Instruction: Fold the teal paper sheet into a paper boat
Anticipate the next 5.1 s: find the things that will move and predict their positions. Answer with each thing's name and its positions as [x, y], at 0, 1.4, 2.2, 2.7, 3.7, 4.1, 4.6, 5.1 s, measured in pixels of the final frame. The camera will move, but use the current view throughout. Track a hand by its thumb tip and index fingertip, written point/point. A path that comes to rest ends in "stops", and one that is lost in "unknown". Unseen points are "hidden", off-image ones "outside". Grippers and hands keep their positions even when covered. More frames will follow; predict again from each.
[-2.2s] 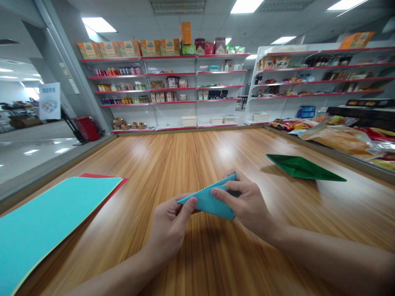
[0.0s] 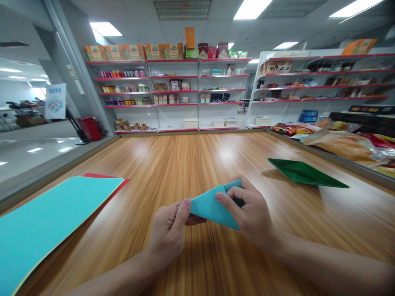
left hand: [189, 201]/[205, 205] [200, 205]/[211, 202] [195, 200]/[214, 202] [197, 204]/[211, 201] [201, 207]/[210, 200] [189, 201]/[205, 222] [204, 210]/[211, 203] [206, 212]/[212, 205]

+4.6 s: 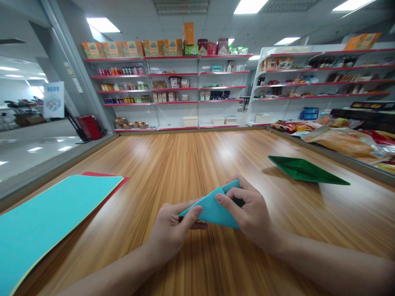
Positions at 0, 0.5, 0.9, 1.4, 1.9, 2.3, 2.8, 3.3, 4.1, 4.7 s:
left hand: [203, 208]/[211, 200] [205, 210]/[212, 203] [206, 212]/[211, 205] [205, 213]/[210, 206] [204, 210]/[212, 208] [204, 209]/[215, 200] [198, 202]/[207, 202] [206, 213]/[209, 203] stops

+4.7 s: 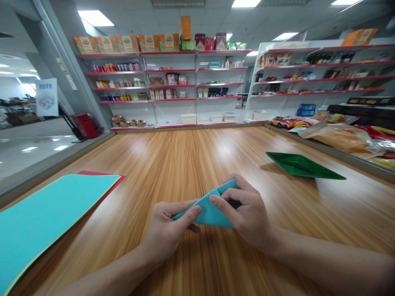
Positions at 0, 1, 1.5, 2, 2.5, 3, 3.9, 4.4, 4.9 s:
folded teal paper sheet: [210, 207] [214, 216] [210, 220] [211, 223] [211, 225] [211, 228] [213, 228] [194, 181] [216, 189]
left hand: [202, 208]/[206, 201] [210, 219]/[214, 233] [200, 202]/[204, 235] [206, 227]/[216, 226] [211, 228]/[218, 235] [212, 227]/[203, 251] [208, 220]/[205, 248] [184, 188]/[188, 194] [201, 193]/[200, 217]
right hand: [215, 195]/[224, 211] [215, 202]/[225, 216] [212, 206]/[224, 220] [210, 208]/[222, 222] [210, 210]/[223, 224] [210, 212]/[224, 226] [210, 215]/[223, 228] [211, 196]/[223, 186] [198, 228]/[205, 258]

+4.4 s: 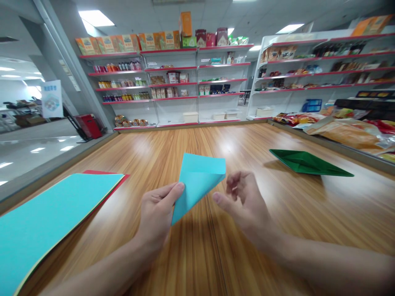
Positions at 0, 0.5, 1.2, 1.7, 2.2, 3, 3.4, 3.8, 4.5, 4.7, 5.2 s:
folded teal paper sheet: [196, 179] [219, 187] [222, 186] [221, 189] [220, 191] [215, 193] [215, 193] [214, 192] [215, 191] [211, 191] [210, 192]
left hand: [186, 186]/[190, 192] [203, 191]/[202, 215] [203, 194]/[200, 212] [202, 199]/[198, 217] [201, 200]/[199, 218] [198, 199]/[193, 219] [197, 199]/[191, 219] [197, 199]/[194, 217] [196, 197]/[189, 216] [195, 196]/[188, 213] [192, 197]/[187, 214]
right hand: [214, 194]/[226, 184] [201, 225]/[208, 255] [204, 217]/[211, 246] [208, 220]/[224, 263] [213, 207]/[222, 244] [211, 203]/[221, 229] [218, 193]/[225, 226] [208, 210]/[219, 236] [219, 195]/[227, 223] [217, 192]/[226, 224] [218, 198]/[228, 225]

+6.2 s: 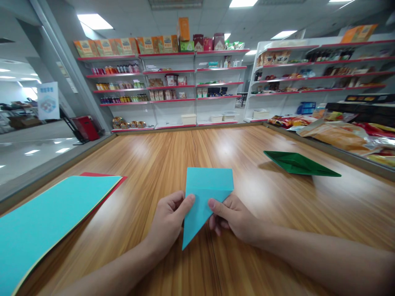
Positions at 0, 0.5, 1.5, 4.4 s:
folded teal paper sheet: [204, 197] [200, 193] [201, 201] [183, 162]
left hand: [196, 196]/[192, 212] [186, 185]/[185, 208] [190, 187]/[186, 211] [172, 156]/[176, 174]
right hand: [210, 200]/[213, 231] [207, 199]/[213, 233] [202, 211]/[206, 244] [187, 205]/[194, 228]

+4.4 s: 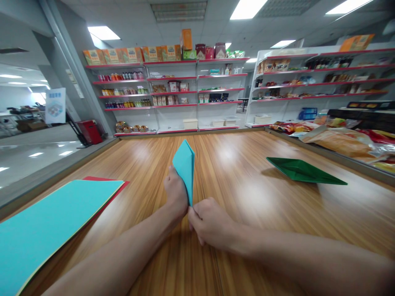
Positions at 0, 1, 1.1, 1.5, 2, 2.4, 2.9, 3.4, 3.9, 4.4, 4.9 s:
folded teal paper sheet: [186, 169] [195, 179] [196, 179] [196, 179] [195, 180] [199, 183] [196, 178] [196, 177] [189, 173] [181, 172] [194, 178]
left hand: [175, 163]/[179, 180] [187, 162]/[184, 184] [184, 161]/[184, 183] [185, 164]/[184, 185] [183, 164]/[183, 184] [187, 166]/[186, 186] [186, 165]/[183, 188] [203, 180]/[196, 190] [199, 176]/[188, 192] [190, 174]/[185, 192] [185, 170]/[187, 189]
right hand: [190, 213]/[197, 237] [196, 191]/[201, 213] [197, 188]/[202, 210] [203, 184]/[207, 205] [208, 174]/[209, 195] [207, 183]/[208, 207] [196, 193]/[203, 217] [201, 189]/[209, 210] [198, 193]/[212, 214] [196, 198]/[206, 216] [193, 222]/[203, 237]

